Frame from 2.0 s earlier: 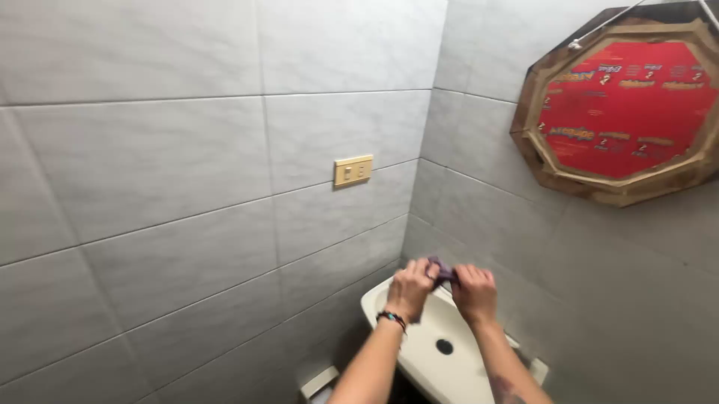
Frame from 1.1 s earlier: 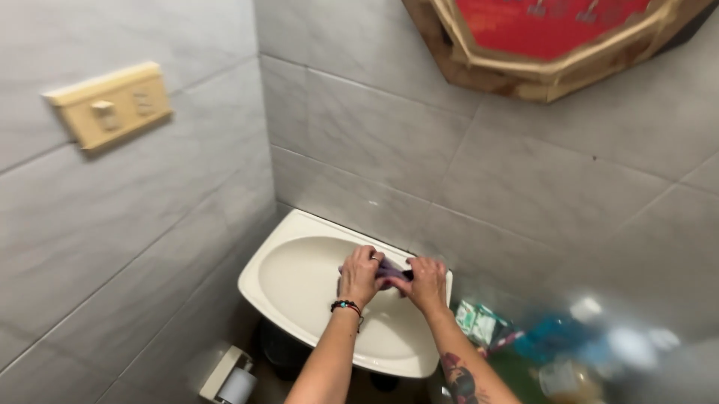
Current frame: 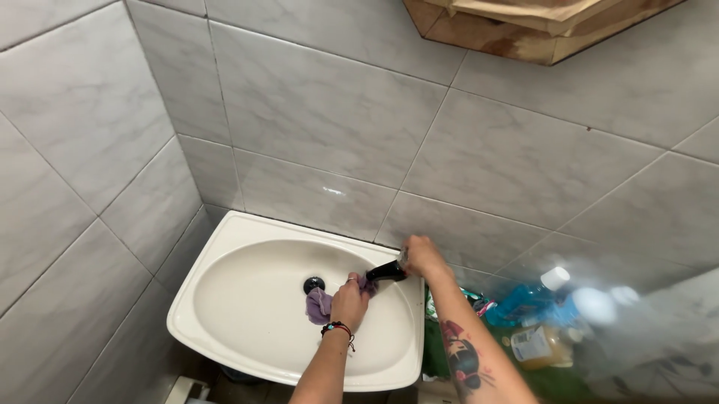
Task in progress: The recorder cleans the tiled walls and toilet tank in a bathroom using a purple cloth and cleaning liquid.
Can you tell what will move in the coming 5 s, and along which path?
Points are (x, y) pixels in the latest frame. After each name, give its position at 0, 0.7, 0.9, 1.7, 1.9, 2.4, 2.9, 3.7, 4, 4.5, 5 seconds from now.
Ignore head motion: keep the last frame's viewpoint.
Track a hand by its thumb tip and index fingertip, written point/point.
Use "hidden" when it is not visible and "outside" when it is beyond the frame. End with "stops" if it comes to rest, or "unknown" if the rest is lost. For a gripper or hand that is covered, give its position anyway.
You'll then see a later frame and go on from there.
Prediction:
purple cloth: (326, 303) (324, 301) (354, 298) (355, 293) (371, 298) (374, 301) (348, 307) (354, 286) (343, 276) (353, 284) (353, 283)
left hand: (363, 294)/(358, 281) (362, 277)/(361, 274) (360, 274)/(361, 267) (344, 276)/(344, 274) (367, 278)/(356, 276) (364, 297)/(366, 295) (350, 271)/(352, 266) (343, 268)/(342, 268) (338, 270)/(340, 267) (366, 289)/(355, 273) (334, 245)/(338, 258)
right hand: (408, 271)/(405, 254) (406, 268)/(400, 242) (377, 273)/(374, 267) (384, 286)/(383, 279) (390, 282)/(385, 279) (394, 258)/(388, 258) (365, 299)/(365, 294) (357, 278)/(346, 276) (347, 286)/(339, 279) (338, 295)/(339, 286) (322, 285)/(328, 277)

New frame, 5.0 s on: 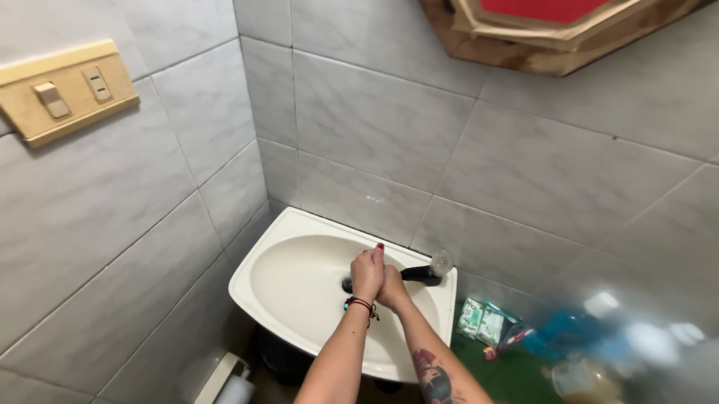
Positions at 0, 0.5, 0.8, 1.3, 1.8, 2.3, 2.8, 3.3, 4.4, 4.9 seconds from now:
purple cloth: (393, 286) (394, 286) (398, 289) (390, 289) (382, 288) (374, 288) (385, 281) (383, 288) (364, 217) hidden
clear faucet knob: (442, 261) (442, 261) (442, 261) (442, 261) (442, 261) (442, 257) (437, 260) (441, 261) (439, 281) (439, 281)
left hand: (379, 246)/(381, 259) (400, 280)/(391, 277) (399, 277)/(396, 275) (385, 252)/(390, 261) (386, 245)/(383, 259) (378, 291)/(363, 281) (391, 283)/(383, 272) (389, 290)/(381, 278) (387, 209)/(385, 229) (380, 196)/(379, 224)
right hand: (365, 282)/(371, 277) (390, 291)/(393, 281) (384, 301)/(387, 284) (365, 286)/(369, 277) (370, 284)/(380, 275) (421, 269)/(416, 254) (446, 281)/(447, 270) (439, 271)/(438, 261) (354, 265)/(357, 253) (352, 255)/(357, 244)

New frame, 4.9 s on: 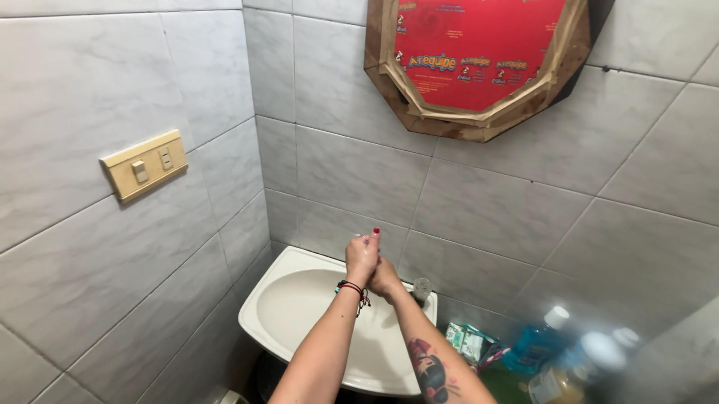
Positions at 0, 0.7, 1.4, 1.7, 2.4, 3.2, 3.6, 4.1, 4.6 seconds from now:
purple cloth: hidden hidden (366, 252) (368, 268) (344, 288) outside outside outside (76, 385)
left hand: (378, 229)/(377, 250) (369, 245)/(370, 258) (372, 255)/(363, 250) (349, 232)/(350, 249) (307, 256)/(294, 242) outside outside outside outside
right hand: (357, 276)/(361, 269) (362, 286)/(369, 286) (380, 240)/(379, 227) (377, 241)/(375, 241) (389, 253)/(392, 246) (29, 264)/(51, 265) outside outside outside/(62, 396)

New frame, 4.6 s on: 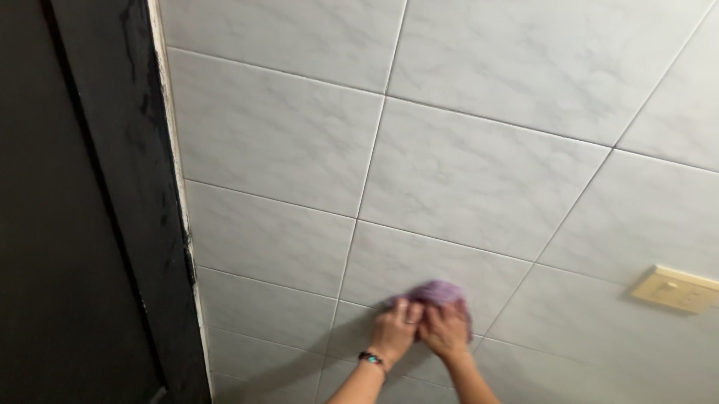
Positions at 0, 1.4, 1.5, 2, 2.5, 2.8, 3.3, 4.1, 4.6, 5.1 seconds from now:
purple cloth: (434, 300) (337, 271) (371, 281) (529, 317) (419, 294) (305, 275) (329, 291) (588, 383) outside outside
left hand: (408, 314)/(412, 303) (328, 292)/(318, 275) (359, 298)/(354, 282) (506, 329)/(523, 314) (393, 308)/(408, 292) (284, 295)/(293, 276) (308, 308)/(317, 289) (583, 360)/(591, 355) (615, 386)/(618, 387) (634, 402)/(634, 402)
right hand: (419, 319)/(426, 297) (331, 290)/(333, 276) (364, 299)/(367, 283) (512, 328)/(533, 311) (402, 318)/(418, 287) (293, 302)/(306, 274) (321, 318)/(330, 289) (617, 393)/(616, 378) outside outside

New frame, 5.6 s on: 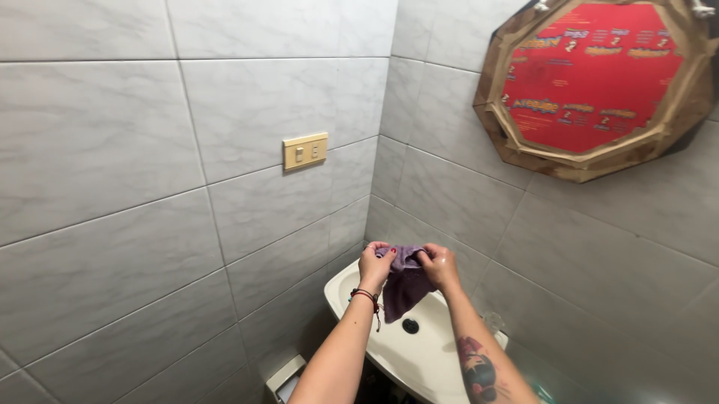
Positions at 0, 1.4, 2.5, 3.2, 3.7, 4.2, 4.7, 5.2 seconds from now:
purple cloth: (406, 278) (423, 276) (423, 297) (429, 338) (429, 336) (429, 344) (422, 354) (442, 351)
left hand: (396, 251)/(386, 246) (410, 236)/(409, 243) (396, 261)/(390, 252) (428, 346)/(433, 348) (440, 356)/(443, 352) (465, 355)/(459, 358) (448, 350)/(449, 348) (441, 334)/(442, 339)
right hand: (419, 251)/(419, 250) (453, 253)/(456, 251) (455, 279)/(457, 273) (488, 326)/(502, 326) (500, 341)/(504, 328) (501, 344)/(498, 326) (450, 340)/(447, 330) (449, 343)/(449, 345)

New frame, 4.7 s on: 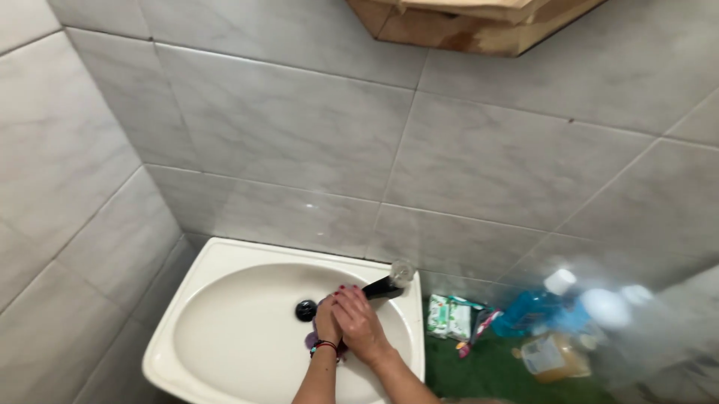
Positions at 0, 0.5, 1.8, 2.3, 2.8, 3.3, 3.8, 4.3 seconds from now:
purple cloth: (315, 338) (337, 312) (333, 314) (332, 323) (358, 325) (346, 319) (327, 305) (308, 332)
left hand: (344, 300)/(343, 295) (328, 294)/(332, 295) (339, 295)/(327, 285) (327, 293)/(321, 289) (350, 309)/(351, 306) (337, 280)/(342, 290) (293, 255)/(301, 261) (345, 309)/(344, 297)
right hand: (340, 315)/(332, 305) (342, 299)/(342, 299) (342, 300)/(340, 295) (339, 294)/(339, 298) (357, 305)/(361, 304) (354, 297)/(351, 294) (350, 295)/(358, 295) (346, 310)/(354, 312)

